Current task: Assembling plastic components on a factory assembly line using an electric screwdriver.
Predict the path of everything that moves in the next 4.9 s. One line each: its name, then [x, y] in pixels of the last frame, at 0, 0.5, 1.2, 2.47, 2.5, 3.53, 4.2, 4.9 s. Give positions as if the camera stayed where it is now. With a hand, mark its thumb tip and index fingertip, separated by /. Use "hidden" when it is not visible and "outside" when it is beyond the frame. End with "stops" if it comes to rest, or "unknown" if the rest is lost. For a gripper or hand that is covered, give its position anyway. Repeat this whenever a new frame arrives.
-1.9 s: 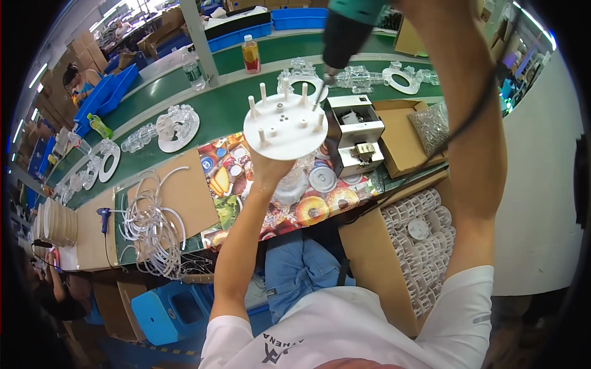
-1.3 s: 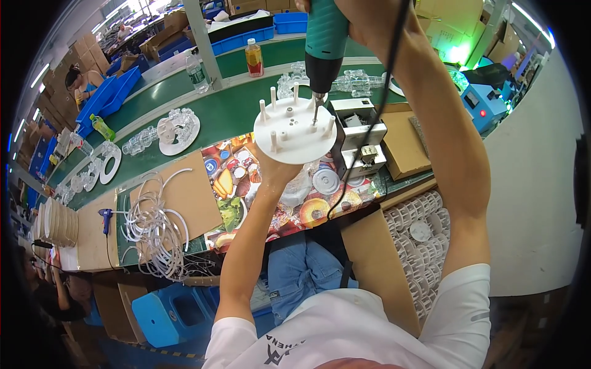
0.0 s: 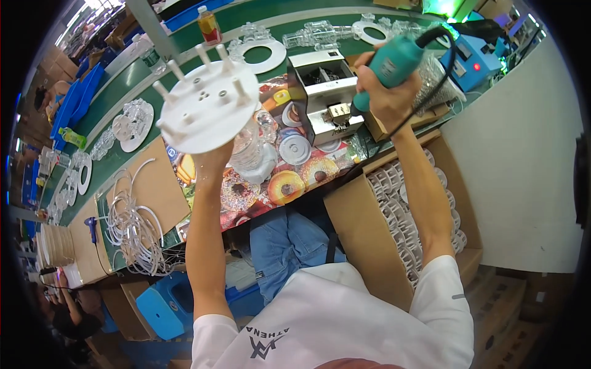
teal electric screwdriver: [388, 70] [362, 72] outside [319, 20] [319, 20] [302, 19] outside outside
clear plastic tower with attached white base: [222, 115] [225, 112] [225, 109] [214, 121] [214, 122] [211, 123] [248, 107] [242, 112]
left hand: [236, 114]/[224, 104] [236, 110]/[230, 104] [252, 104]/[230, 81] [227, 136]/[229, 108] [227, 136]/[229, 108] [224, 141]/[224, 116] [265, 106]/[255, 83] [263, 111]/[258, 93]
right hand: [363, 68]/[374, 49] [341, 73]/[349, 57] unknown

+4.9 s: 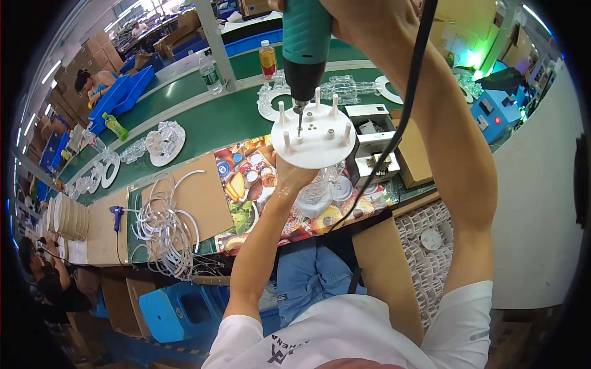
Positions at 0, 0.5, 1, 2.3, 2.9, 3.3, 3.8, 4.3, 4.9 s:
teal electric screwdriver: [306, 42] [301, 48] [297, 59] [452, 159] [424, 156] [423, 144] [390, 130] [370, 120] [368, 106]
clear plastic tower with attached white base: [313, 146] [315, 145] [317, 147] [207, 80] [204, 116] [199, 112] stops
clear plastic tower body: [346, 89] [346, 89] [346, 89] [346, 89] [346, 89] [346, 89] [303, 80] [226, 101] [343, 254]
left hand: [323, 148]/[321, 132] [321, 151]/[322, 136] [323, 152]/[323, 136] [214, 69]/[207, 61] [218, 112]/[219, 104] [214, 99]/[219, 77] [313, 106]/[313, 84] [277, 153]/[254, 130] [332, 277]/[311, 257]
right hand: outside outside outside [444, 165]/[459, 128] [434, 176]/[438, 137] [416, 165]/[437, 124] [384, 162]/[408, 108] [360, 134]/[369, 92] [344, 261]/[342, 206]

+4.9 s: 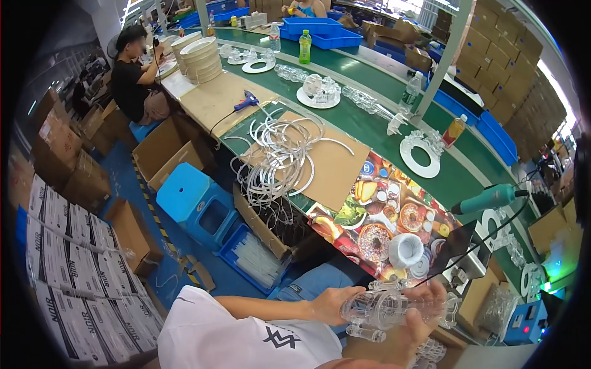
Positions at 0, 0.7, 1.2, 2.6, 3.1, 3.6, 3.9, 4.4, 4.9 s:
clear plastic tower body: [392, 309] [386, 321] [365, 299] [387, 324] [390, 337] [380, 339] [374, 335] [369, 330] [387, 285]
white round base with pegs: [410, 359] [410, 359] [410, 359] [414, 368] outside [417, 353] [406, 349] [392, 341] [340, 221]
left hand: [357, 315]/[364, 289] [351, 324]/[361, 297] [319, 312]/[340, 283] [387, 332]/[387, 320] [392, 352]/[400, 346] [391, 353]/[394, 348] [393, 351]/[398, 347] [387, 352]/[410, 340] [377, 271]/[391, 247]
right hand: [409, 315]/[435, 280] [407, 320]/[426, 304] [353, 292]/[381, 281] outside outside/[435, 365] [431, 351]/[428, 346] [433, 348]/[426, 348] [422, 350]/[429, 343] [470, 236]/[493, 220]

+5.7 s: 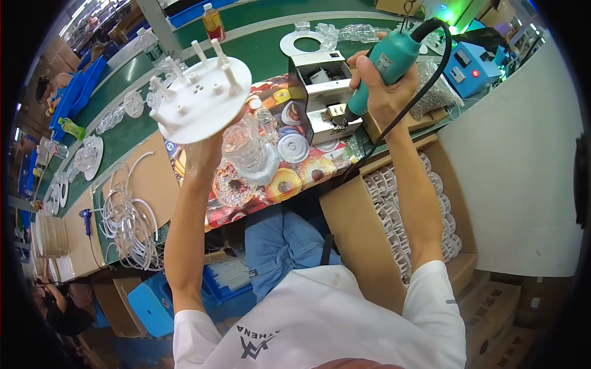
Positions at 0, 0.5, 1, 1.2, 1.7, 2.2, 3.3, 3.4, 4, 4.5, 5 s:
teal electric screwdriver: [380, 72] [368, 70] outside outside outside outside [421, 17] [418, 25] [371, 70] [408, 20] outside
clear plastic tower body: [238, 140] [252, 155] [248, 158] [251, 160] [252, 161] [252, 164] [253, 158] [252, 160] [256, 148] [248, 158] [255, 161]
white round base with pegs: [203, 100] [214, 123] [230, 105] [243, 104] [251, 104] [251, 106] [236, 103] [231, 103] [222, 109] [231, 103] [252, 100]
left hand: [232, 111]/[231, 102] [174, 139]/[195, 95] [251, 121]/[229, 90] [259, 124]/[226, 89] [270, 130]/[239, 90] [271, 128]/[234, 86] [251, 124]/[228, 93] [252, 124]/[234, 93] [255, 116]/[238, 95] [251, 122]/[225, 89] [265, 126]/[241, 93]
right hand: [361, 59]/[377, 37] [345, 59]/[359, 49] unknown

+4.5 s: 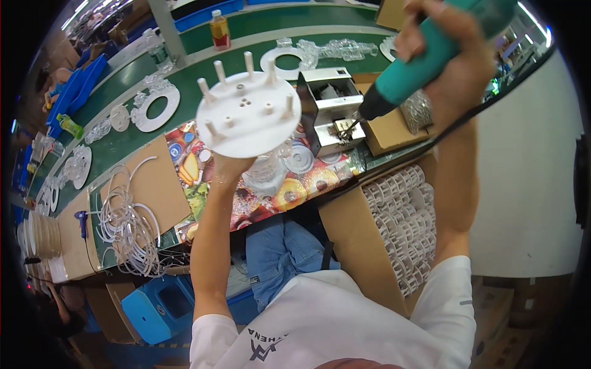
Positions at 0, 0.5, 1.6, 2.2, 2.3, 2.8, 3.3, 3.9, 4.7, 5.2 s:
teal electric screwdriver: [427, 57] outside [402, 5] [384, 86] [380, 89] [416, 79] outside [205, 10] outside [408, 139]
clear plastic tower body: [263, 168] [268, 171] [273, 169] [274, 165] [276, 164] [266, 163] [271, 171] [268, 173] [268, 168] [206, 99]
white round base with pegs: [248, 113] [269, 112] [259, 114] [241, 122] [242, 121] [241, 114] [266, 115] [266, 116] [260, 111] [142, 31]
left hand: [267, 133]/[244, 99] [279, 137]/[259, 104] [267, 140]/[255, 108] [274, 126]/[263, 108] [276, 126]/[267, 111] [260, 122]/[251, 107] [275, 131]/[266, 105] [278, 137]/[265, 112] [273, 126]/[259, 97] [184, 36]/[188, 32]

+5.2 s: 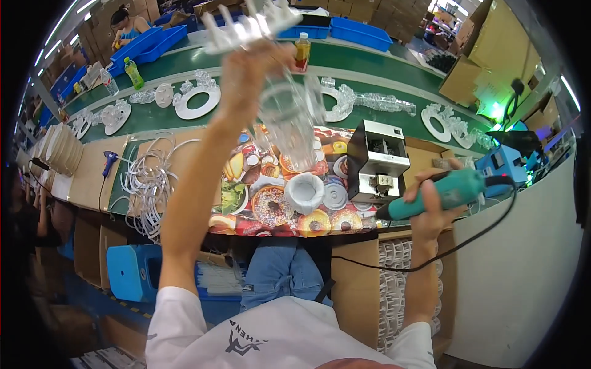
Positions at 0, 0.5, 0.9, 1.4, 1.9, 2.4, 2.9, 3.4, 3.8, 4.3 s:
teal electric screwdriver: [436, 196] [391, 146] [384, 122] stops
clear plastic tower body: [284, 113] [260, 73] [250, 92] [244, 86] stops
white round base with pegs: [253, 30] [306, 81] [287, 102] [278, 94] stops
clear plastic tower body: [384, 103] [384, 103] [384, 103] [384, 103] [386, 112] [441, 103] [398, 306] [337, 291] [325, 286] [318, 281]
left hand: [287, 53]/[289, 50] [291, 77]/[297, 69] [273, 97]/[281, 89] [249, 108]/[264, 94] [215, 171]/[219, 159] [246, 216]/[249, 203] [341, 272]/[343, 244] [285, 261]/[293, 265] [281, 263]/[288, 268] [270, 263]/[277, 259]
right hand: [429, 184]/[454, 157] [379, 177]/[396, 138] [401, 123]/[394, 95] [418, 118]/[406, 96] [413, 125]/[411, 108] [458, 135]/[470, 138] [436, 338]/[450, 310] [369, 306]/[380, 291] [358, 295]/[368, 280] [357, 287]/[368, 276]

